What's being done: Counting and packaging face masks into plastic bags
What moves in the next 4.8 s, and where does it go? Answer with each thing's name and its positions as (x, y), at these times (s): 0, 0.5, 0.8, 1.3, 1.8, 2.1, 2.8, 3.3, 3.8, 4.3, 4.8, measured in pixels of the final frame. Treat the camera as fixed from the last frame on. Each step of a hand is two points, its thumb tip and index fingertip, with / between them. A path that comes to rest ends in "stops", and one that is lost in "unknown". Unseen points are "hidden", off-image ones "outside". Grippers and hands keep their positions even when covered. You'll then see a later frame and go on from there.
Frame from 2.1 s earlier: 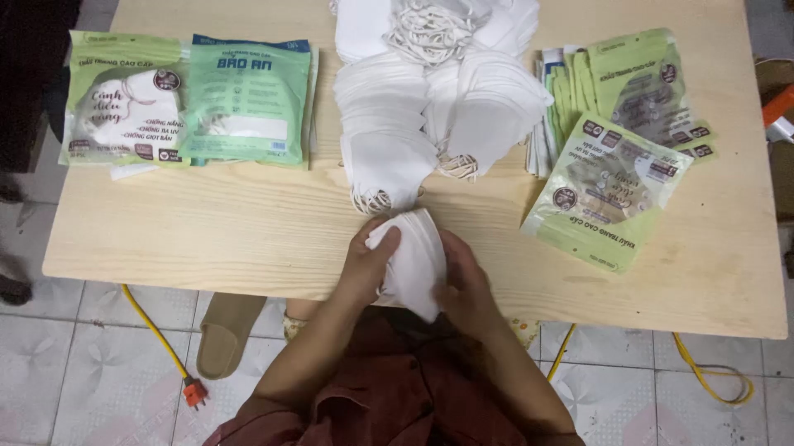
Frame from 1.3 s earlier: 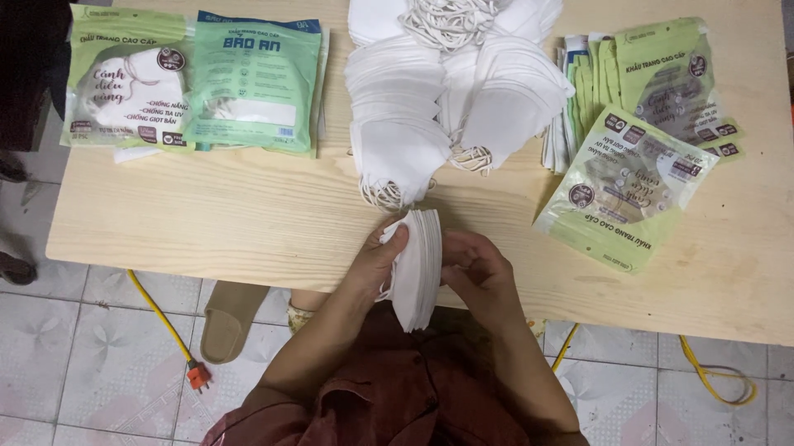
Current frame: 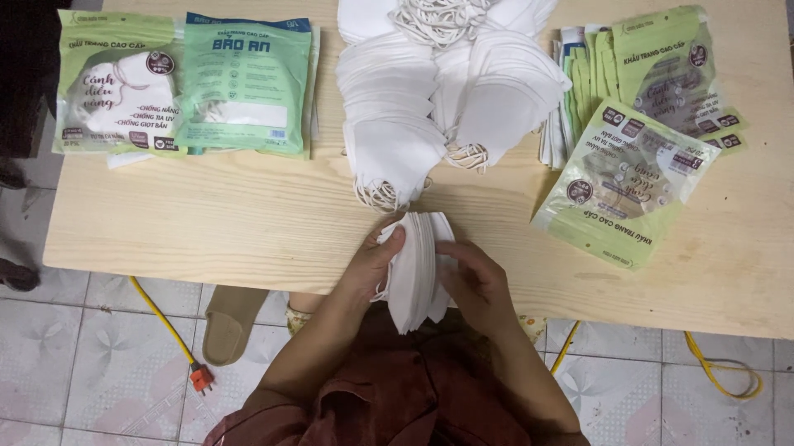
stack of white face masks: (417, 269) (416, 269) (417, 268) (416, 269) (416, 270) (417, 270) (417, 271) (418, 270) (418, 269) (418, 267) (435, 265)
left hand: (396, 222)/(403, 210) (402, 220)/(411, 211) (400, 223)/(409, 213) (398, 223)/(405, 213) (402, 223)/(409, 216) (405, 226)/(411, 218) (410, 227)/(411, 226) (406, 230)/(408, 230) (403, 222)/(406, 220) (407, 222)/(412, 219) (440, 270)/(429, 244)
right hand: (444, 270)/(438, 243) (438, 282)/(442, 242) (449, 264)/(451, 221) (445, 275)/(444, 239) (437, 279)/(439, 244) (440, 272)/(440, 243) (438, 271)/(442, 238) (447, 265)/(439, 242) (450, 266)/(449, 231) (436, 276)/(438, 241) (442, 275)/(453, 239)

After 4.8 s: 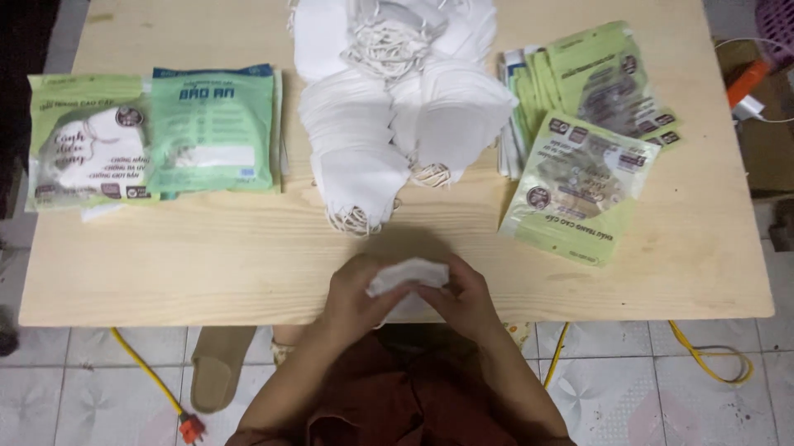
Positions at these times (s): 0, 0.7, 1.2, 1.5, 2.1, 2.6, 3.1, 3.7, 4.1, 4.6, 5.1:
stack of white face masks: (408, 281) (453, 273) (578, 314) (583, 316) (579, 306) (512, 303) (545, 309) (478, 256) (469, 268) (384, 294) (385, 298)
light green plastic mask bag: (579, 188) (579, 188) (584, 188) (580, 190) (461, 227) (473, 233) (422, 224) (302, 283) (318, 262) (277, 285) (302, 278)
left hand: (412, 286)/(399, 262) (433, 275)/(427, 239) (547, 265)/(582, 226) (516, 258)/(545, 227) (473, 274)/(478, 246) (491, 279)/(492, 256) (380, 295)/(379, 276) (333, 319)/(329, 330) (356, 285)/(352, 280) (321, 294)/(321, 297) (352, 309)/(347, 321)
right hand: (418, 291)/(425, 255) (466, 290)/(467, 267) (584, 337)/(596, 318) (590, 340)/(600, 323) (590, 329)/(598, 314) (535, 317)/(536, 289) (567, 315)/(569, 290) (495, 256)/(518, 230) (474, 261)/(491, 243) (395, 276)/(397, 257) (381, 291)/(378, 269)

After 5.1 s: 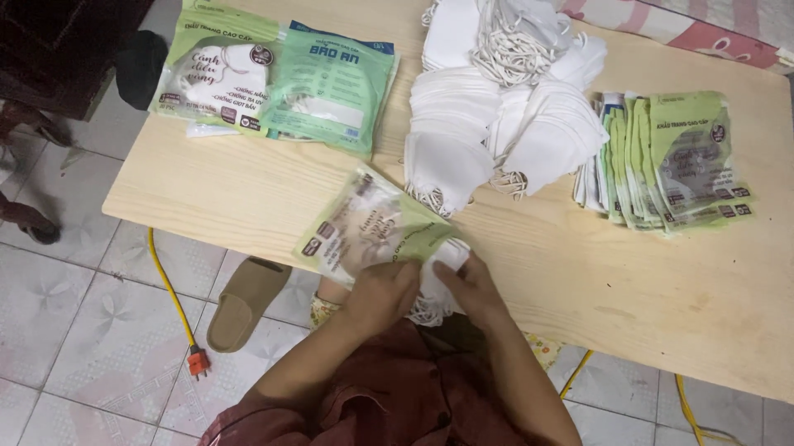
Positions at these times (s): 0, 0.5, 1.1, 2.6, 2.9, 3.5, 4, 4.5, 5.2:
stack of white face masks: (440, 275) (377, 272) (399, 312) (465, 250) (384, 231) (223, 52) stops
light green plastic mask bag: (376, 233) (373, 272) (416, 298) (464, 238) (394, 205) (218, 46) stops
left hand: (417, 273)/(410, 282) (435, 297)/(433, 300) (396, 268)/(377, 216) (384, 265)/(410, 217) (384, 249)/(367, 221) (213, 88)/(221, 50) (321, 185)/(315, 143) (394, 146)/(396, 136) (360, 151)/(366, 139)
right hand: (439, 267)/(439, 248) (432, 265)/(434, 248) (442, 266)/(443, 254) (539, 226)/(520, 218) (485, 228)/(470, 229) (464, 244)/(455, 235) (459, 179)/(465, 164) (450, 164)/(468, 141) (463, 154)/(473, 144)

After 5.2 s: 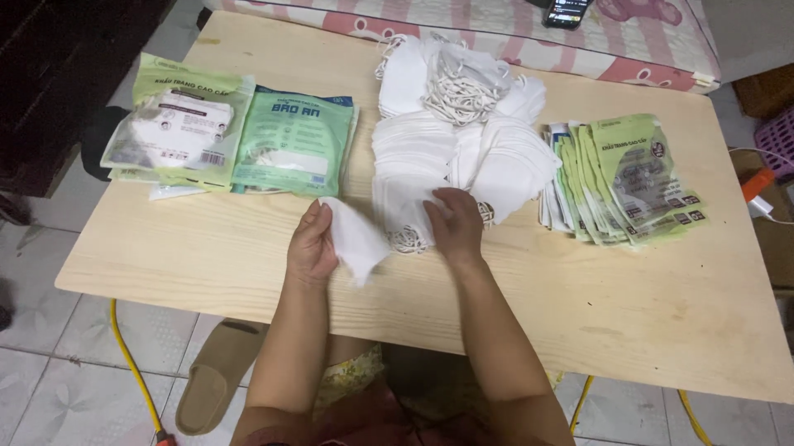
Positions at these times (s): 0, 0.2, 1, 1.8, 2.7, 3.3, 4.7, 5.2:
small bunch of white face masks: (355, 239) (333, 247) (395, 220) (414, 234) (387, 210) (379, 201) (402, 221) (405, 223)
left hand: (325, 209)/(331, 197) (330, 209)/(335, 202) (378, 195)/(387, 192) (399, 203)/(413, 200) (355, 191)/(360, 178) (344, 183)/(348, 171) (372, 197)/(382, 191) (375, 194)/(388, 189)
right hand: (426, 202)/(435, 192) (414, 208)/(430, 187) (463, 202)/(466, 195) (421, 214)/(424, 214) (436, 200)/(437, 190) (483, 189)/(504, 187) (463, 192)/(471, 188) (421, 208)/(430, 204)

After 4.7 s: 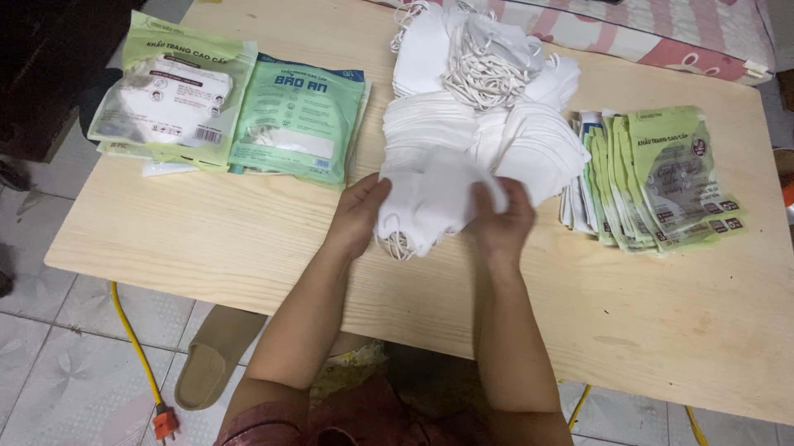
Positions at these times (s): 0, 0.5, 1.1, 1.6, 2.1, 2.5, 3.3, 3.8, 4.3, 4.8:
small bunch of white face masks: (414, 211) (419, 214) (397, 195) (372, 189) (382, 186) (416, 205) (341, 177) stops
fanned pile of white face masks: (428, 136) (428, 136) (428, 136) (428, 136) (428, 136) (428, 136) (428, 136) (428, 136) (383, 147) (395, 164)
left hand: (384, 184)/(395, 177) (388, 181)/(402, 175) (359, 167)/(366, 158) (340, 162)/(347, 151) (346, 160)/(350, 153) (382, 173)/(393, 163) (308, 151)/(323, 139) (307, 156)/(324, 141) stops
right hand: (484, 184)/(494, 181) (437, 199)/(446, 194) (455, 186)/(459, 182) (425, 203)/(433, 192) (504, 183)/(509, 181) (429, 209)/(430, 210) (433, 200)/(452, 171) (417, 197)/(437, 148) (428, 155)/(433, 93) (429, 161)/(425, 137)

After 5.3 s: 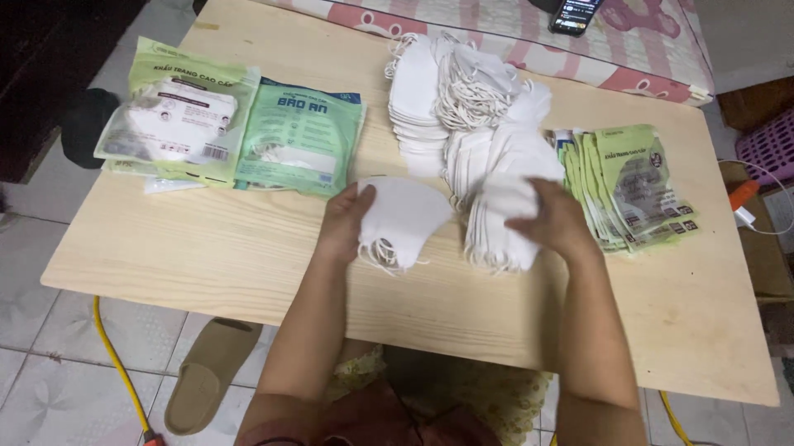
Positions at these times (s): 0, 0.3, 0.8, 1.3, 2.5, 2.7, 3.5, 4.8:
small bunch of white face masks: (402, 219) (428, 228) (435, 232) (437, 234) (432, 239) (430, 240) (425, 243) (419, 237)
fanned pile of white face masks: (502, 221) (514, 208) stops
left hand: (373, 190)/(377, 183) (409, 198)/(414, 190) (420, 206)/(427, 197) (425, 206)/(431, 197) (416, 205)/(426, 199) (414, 204)/(427, 201) (412, 204)/(423, 207) (405, 221)/(416, 210)
right hand: (511, 225)/(523, 180) (502, 212)/(529, 181) (521, 211)/(538, 207) (544, 210)/(555, 213) (461, 220)/(466, 214) (454, 218)/(461, 212) (451, 222)/(455, 217) (518, 228)/(532, 220)

